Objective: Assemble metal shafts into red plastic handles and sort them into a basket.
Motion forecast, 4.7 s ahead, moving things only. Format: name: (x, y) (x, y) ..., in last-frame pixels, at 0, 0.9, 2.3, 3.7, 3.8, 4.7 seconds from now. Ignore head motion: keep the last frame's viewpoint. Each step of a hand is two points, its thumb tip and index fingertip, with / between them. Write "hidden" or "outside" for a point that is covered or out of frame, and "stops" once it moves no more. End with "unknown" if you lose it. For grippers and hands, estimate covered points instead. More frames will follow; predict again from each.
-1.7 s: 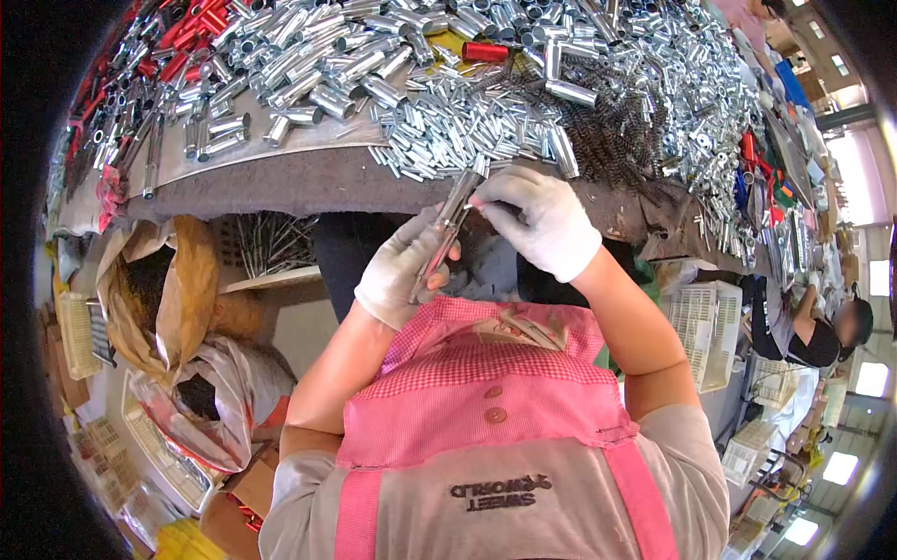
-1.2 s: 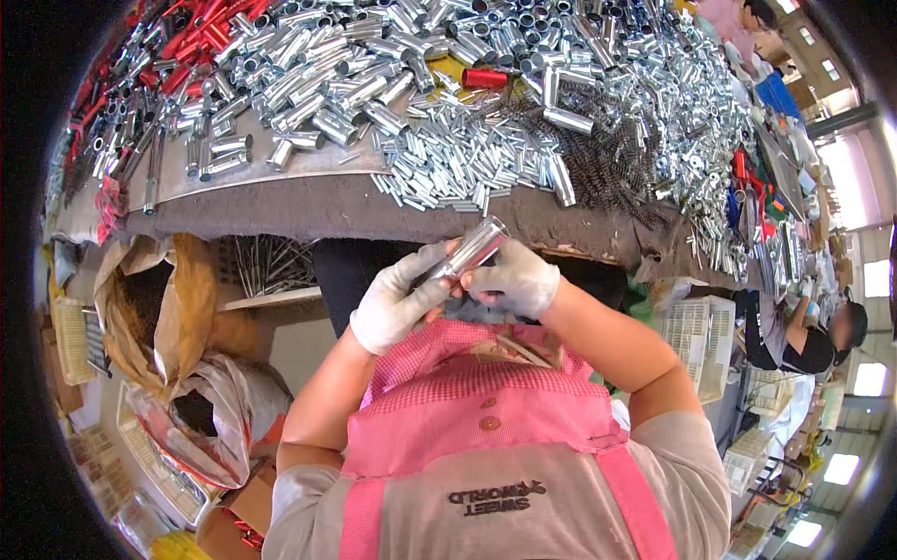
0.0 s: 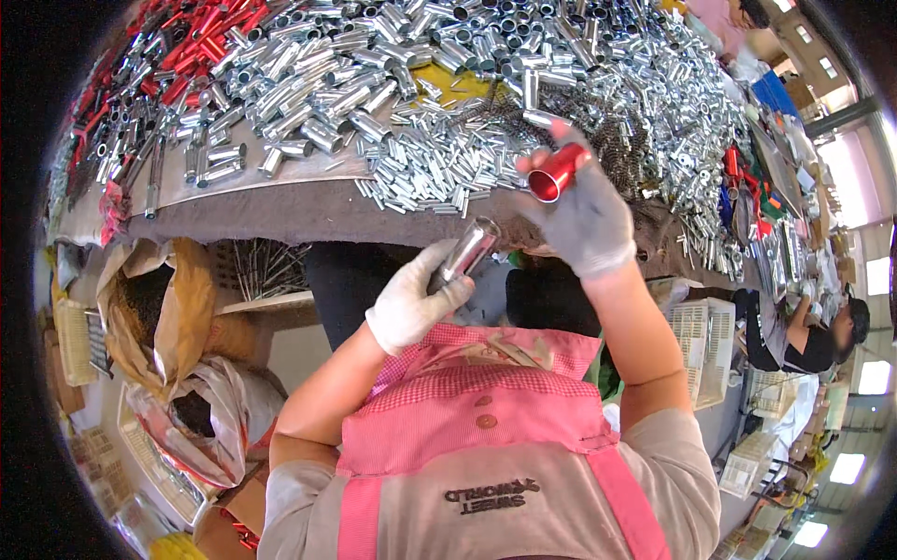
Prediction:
chrome shaft assembly: (467, 252) (416, 276) (582, 359) (538, 298) (535, 289) hidden
red metal sleeve: (556, 172) (426, 257) (570, 351) (528, 311) (527, 303) (499, 275)
red plastic pistol-grip handle: hidden hidden hidden (666, 313) (684, 300) (530, 348)
red plastic pistol-grip handle: hidden hidden hidden (692, 336) (710, 328) (676, 210)
left hand: (469, 282)/(468, 250) (441, 292)/(423, 254) (571, 374)/(578, 343) (538, 329)/(537, 309) (537, 324)/(535, 304) (513, 295)/(510, 279)
right hand: (576, 157)/(556, 123) (428, 251)/(417, 237) (612, 383)/(619, 374) (664, 341)/(674, 332) (676, 323)/(689, 315) (516, 389)/(520, 297)

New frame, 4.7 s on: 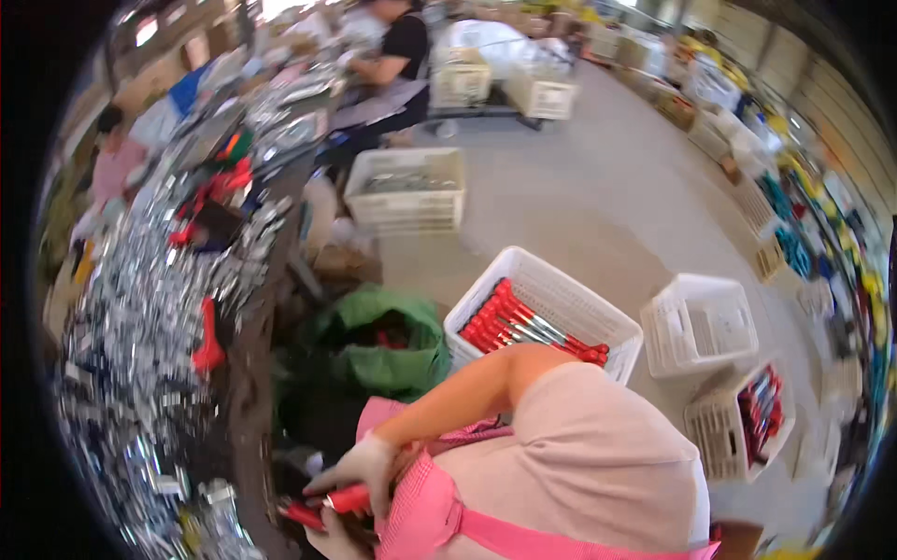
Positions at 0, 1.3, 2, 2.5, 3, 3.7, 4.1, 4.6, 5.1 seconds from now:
chrome shaft assembly: hidden (396, 529) (411, 537) outside outside outside outside (252, 515) (273, 501)
red metal sleeve: (304, 515) (382, 516) (395, 527) (327, 533) outside outside (246, 537) (297, 546) (308, 540)
red plastic pistol-grip handle: (353, 498) (362, 478) (369, 497) (345, 497) (296, 550) (282, 535) (270, 495) outside outside
small chrome nozzle fitting: hidden hidden hidden hidden hidden hidden hidden (152, 382) (238, 490)
left hand: (317, 504)/(311, 496) (410, 519)/(398, 510) (427, 531)/(426, 525) (325, 558)/(313, 553) outside outside outside/(213, 553) (263, 535)/(256, 508) (287, 522)/(277, 498)
right hand: (385, 523)/(316, 501) (361, 472)/(353, 484) (357, 486)/(350, 497) (325, 499)/(355, 513) (304, 551)/(308, 553) (295, 541)/(288, 544) (220, 474)/(207, 472) (160, 374)/(152, 374) (245, 479)/(238, 491)

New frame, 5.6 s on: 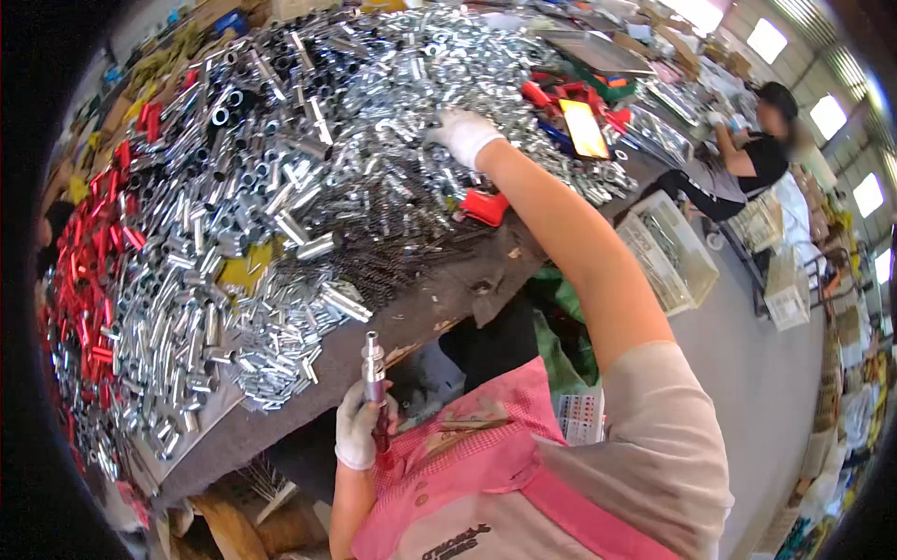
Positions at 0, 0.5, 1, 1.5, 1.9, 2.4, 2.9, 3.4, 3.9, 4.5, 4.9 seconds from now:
chrome shaft assembly: (374, 375) (411, 395) (423, 406) (428, 402) (420, 406) (313, 440) hidden hidden hidden hidden hidden
red metal sleeve: (380, 424) hidden hidden hidden hidden (372, 438) (433, 413) (443, 413) hidden hidden hidden
red plastic pistol-grip handle: (384, 456) (347, 442) (342, 461) (347, 458) (354, 462) (441, 430) (457, 415) (461, 416) hidden hidden hidden
small chrome end cap: (435, 136) (435, 229) (444, 391) (455, 388) (366, 417) (273, 439) hidden hidden hidden hidden hidden
left hand: (372, 400)/(384, 384) (403, 414)/(415, 399) (415, 432)/(417, 411) (421, 432)/(421, 412) (418, 419)/(420, 404) (234, 414)/(243, 395) (418, 402)/(412, 411) (442, 416)/(439, 406) (427, 386)/(420, 385) (408, 400)/(403, 398) (400, 402)/(397, 391)
right hand: (448, 140)/(431, 136) (446, 381)/(425, 400) (444, 401)/(402, 361) (459, 413)/(414, 368) (430, 358)/(419, 374) (453, 457)/(418, 415) (459, 436)/(444, 411) (459, 427)/(448, 406) (437, 419)/(436, 401) (424, 410)/(428, 408) (425, 411)/(424, 404)

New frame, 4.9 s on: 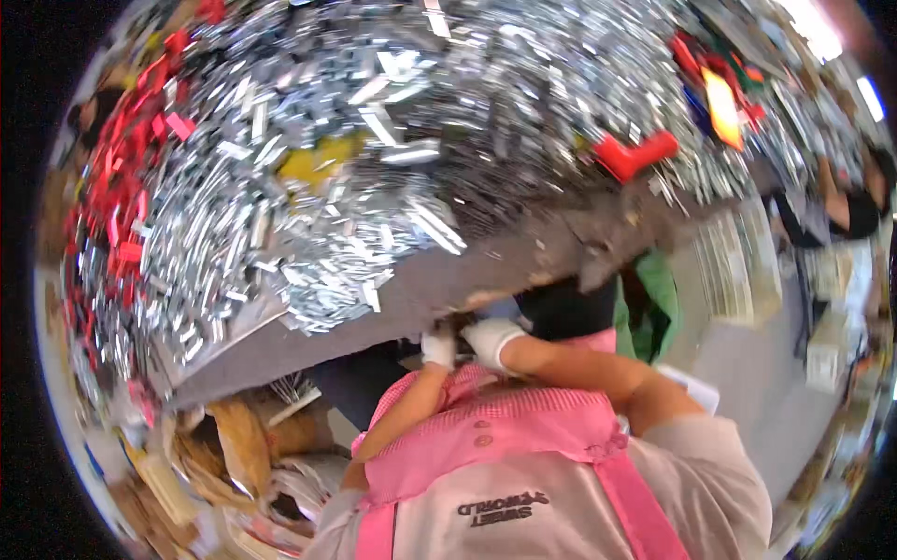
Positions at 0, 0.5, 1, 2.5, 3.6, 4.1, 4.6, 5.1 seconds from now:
chrome shaft assembly: hidden (619, 347) (658, 419) hidden hidden hidden hidden hidden
red metal sleeve: hidden (656, 377) (649, 445) hidden hidden hidden hidden hidden
red plastic pistol-grip handle: hidden (680, 397) (642, 466) hidden hidden hidden hidden hidden
small chrome end cap: hidden (596, 326) (669, 398) hidden hidden hidden hidden hidden
left hand: (450, 332)/(449, 319) (586, 370)/(619, 339) (383, 324)/(380, 306) (289, 382)/(278, 381) (323, 342)/(314, 334) (318, 366)/(314, 357) (290, 374)/(289, 366) (302, 499)/(303, 488)
right hand: (477, 352)/(477, 342) (677, 413)/(680, 399) (640, 462)/(638, 458) (400, 295)/(378, 271) (425, 300)/(403, 282) (413, 311)/(385, 292) (409, 313)/(379, 293) (390, 317)/(373, 317)

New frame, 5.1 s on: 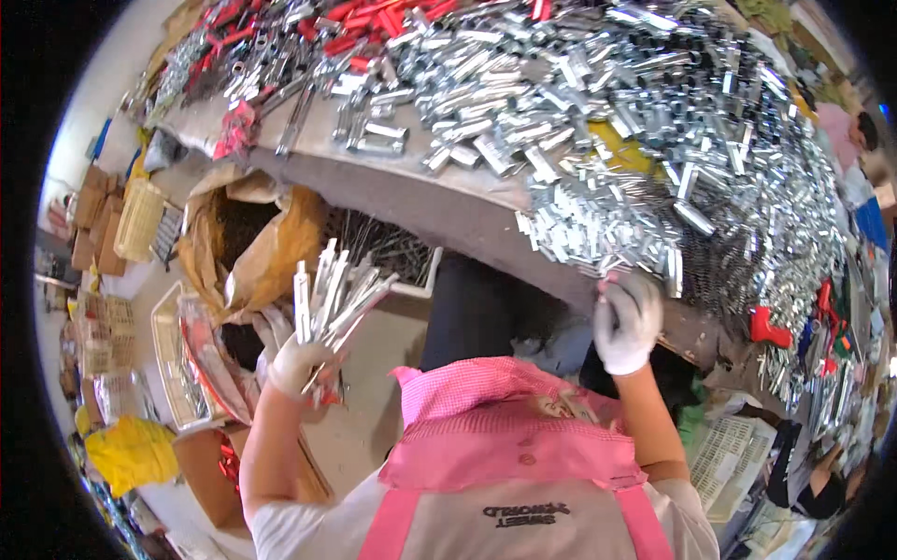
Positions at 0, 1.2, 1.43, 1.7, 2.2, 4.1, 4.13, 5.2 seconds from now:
bunch of metal rods: (334, 301) (619, 147) stops
chrome tube: (671, 270) (684, 225) (664, 258) (665, 290) (630, 325) (556, 241) (560, 244) (628, 312)
slim chrome shaft: hidden hidden hidden (606, 216) (601, 285) (557, 200) (560, 201) (633, 254)
left hand: (329, 355)/(339, 347) (584, 76)/(574, 66) (584, 73)/(579, 50) (605, 168)/(612, 170) (594, 254)/(609, 254) (607, 163)/(600, 150) (601, 163)/(594, 150) (539, 68)/(527, 5)
right hand: (607, 298)/(608, 287) (672, 257)/(667, 237) (659, 296)/(660, 257) (661, 321)/(671, 286) (639, 351)/(652, 322) (541, 266)/(557, 240) (544, 267)/(556, 240) (620, 321)/(617, 284)

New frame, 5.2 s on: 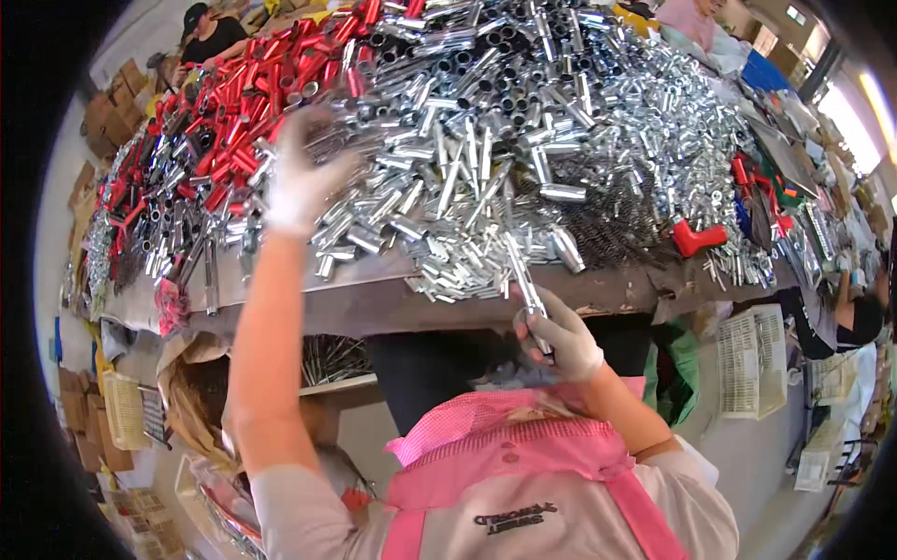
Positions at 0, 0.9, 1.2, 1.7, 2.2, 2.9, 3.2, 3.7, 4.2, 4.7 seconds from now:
chrome tube: (534, 308) (495, 307) (490, 320) (478, 313) (480, 291) (435, 305) (429, 324) (466, 317) (508, 308) (429, 255)
slim chrome shaft: (514, 258) (478, 268) (467, 272) (487, 254) (499, 241) hidden hidden hidden (531, 281) (434, 213)
dark coil spring: hidden hidden hidden (581, 93) (506, 191) hidden hidden hidden (548, 263) hidden
left hand: (353, 156)/(322, 107) (463, 276)/(480, 265) (461, 288)/(482, 279) (475, 287)/(482, 263) (473, 263)/(486, 254) (459, 311)/(430, 274) (439, 335)/(428, 315) (461, 340)/(444, 320) (491, 320)/(505, 328) (427, 254)/(425, 244)
right hand: (532, 319)/(517, 289) (530, 267)/(520, 258) (549, 168)/(558, 152) (590, 104)/(578, 102) (516, 202)/(500, 200) (456, 255)/(454, 251) (431, 281)/(431, 275) (493, 244)/(468, 248) (555, 278)/(516, 264) (623, 119)/(614, 89)

